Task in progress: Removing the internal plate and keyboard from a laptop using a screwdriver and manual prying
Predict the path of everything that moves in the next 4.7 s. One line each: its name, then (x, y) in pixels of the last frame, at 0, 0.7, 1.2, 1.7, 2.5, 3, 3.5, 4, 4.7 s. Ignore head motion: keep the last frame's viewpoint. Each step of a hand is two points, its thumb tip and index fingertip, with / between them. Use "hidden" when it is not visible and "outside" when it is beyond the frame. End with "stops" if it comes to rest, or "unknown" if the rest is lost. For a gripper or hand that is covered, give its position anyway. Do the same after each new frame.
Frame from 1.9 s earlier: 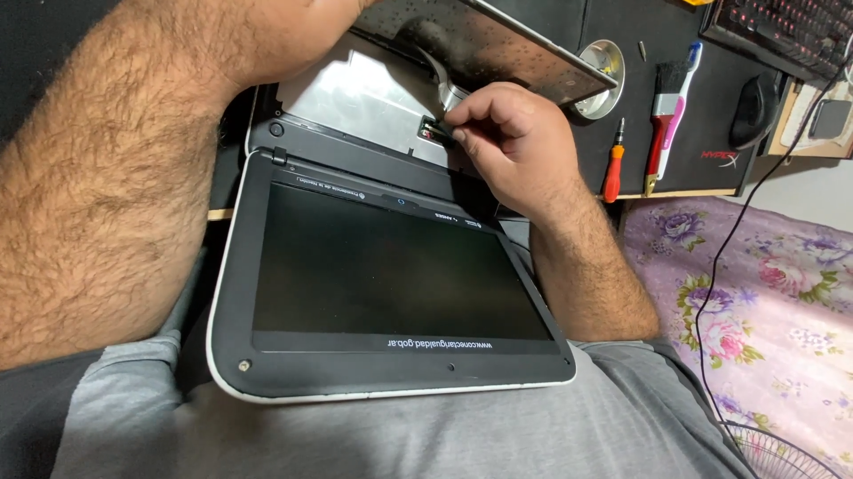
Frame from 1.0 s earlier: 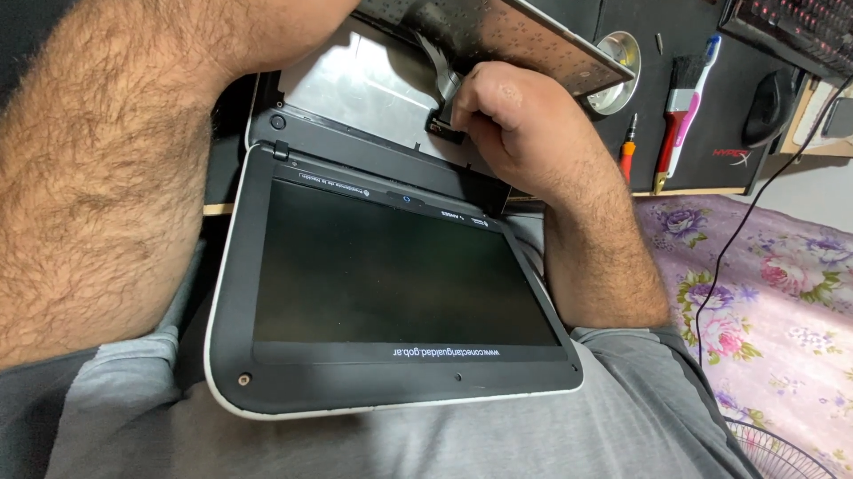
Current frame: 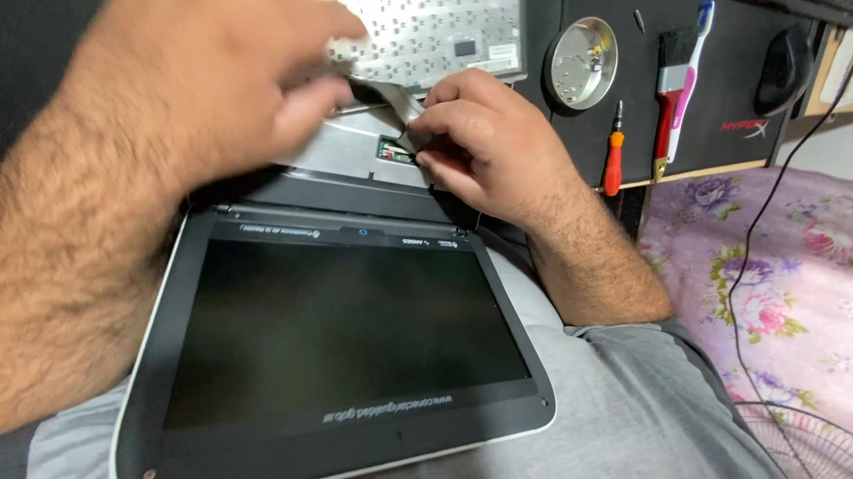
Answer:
laptop keyboard with ribbon cable: (393, 33) (406, 47) (407, 48) (411, 46) stops
left hand: (349, 121)/(354, 68) (369, 99)/(348, 110) (367, 97)/(357, 113) (363, 102)/(353, 113) (365, 95)/(352, 113) (371, 95)/(354, 111) (370, 96)/(350, 109) (367, 98)/(351, 113) (386, 109)/(351, 115)
right hand: (423, 150)/(418, 127) (420, 140)/(416, 129) (420, 141)/(413, 131) (414, 136)/(412, 129) (408, 129)/(412, 124) (407, 130)/(412, 118) (404, 129)/(430, 129) (416, 137)/(403, 130) (419, 136)/(407, 136)

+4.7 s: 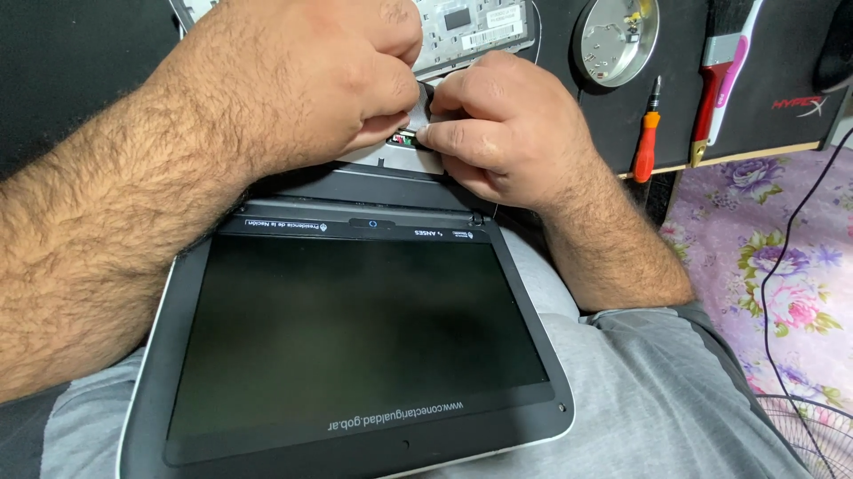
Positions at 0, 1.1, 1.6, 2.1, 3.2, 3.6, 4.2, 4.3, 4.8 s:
laptop keyboard with ribbon cable: (424, 27) (423, 23) (422, 23) outside outside outside outside outside outside
left hand: (399, 101)/(362, 107) (407, 99)/(361, 98) (404, 99)/(367, 102) (401, 113)/(375, 108) (422, 118)/(393, 105) (423, 113)/(392, 106) (421, 110)/(389, 105) (423, 108)/(388, 103) (371, 138)/(350, 62)
right hand: (433, 131)/(420, 131) (424, 127)/(413, 125) (419, 149)/(409, 131) (426, 152)/(414, 127) (420, 162)/(414, 146) (424, 166)/(412, 144) (424, 170)/(417, 146) (424, 172)/(421, 148) (433, 191)/(423, 155)

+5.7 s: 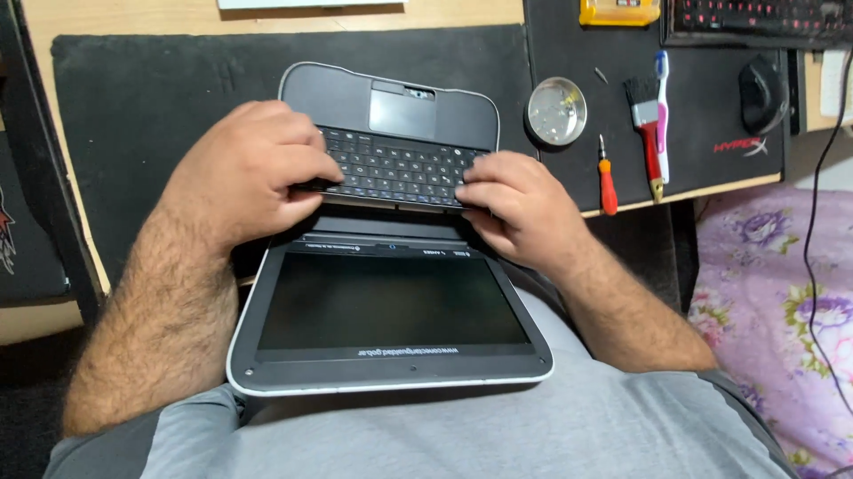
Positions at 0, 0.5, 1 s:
left hand: (320, 181)/(334, 178) (338, 201)/(332, 171) (371, 210)/(371, 153)
right hand: (469, 207)/(460, 191) (457, 217)/(460, 204) (404, 214)/(395, 203)

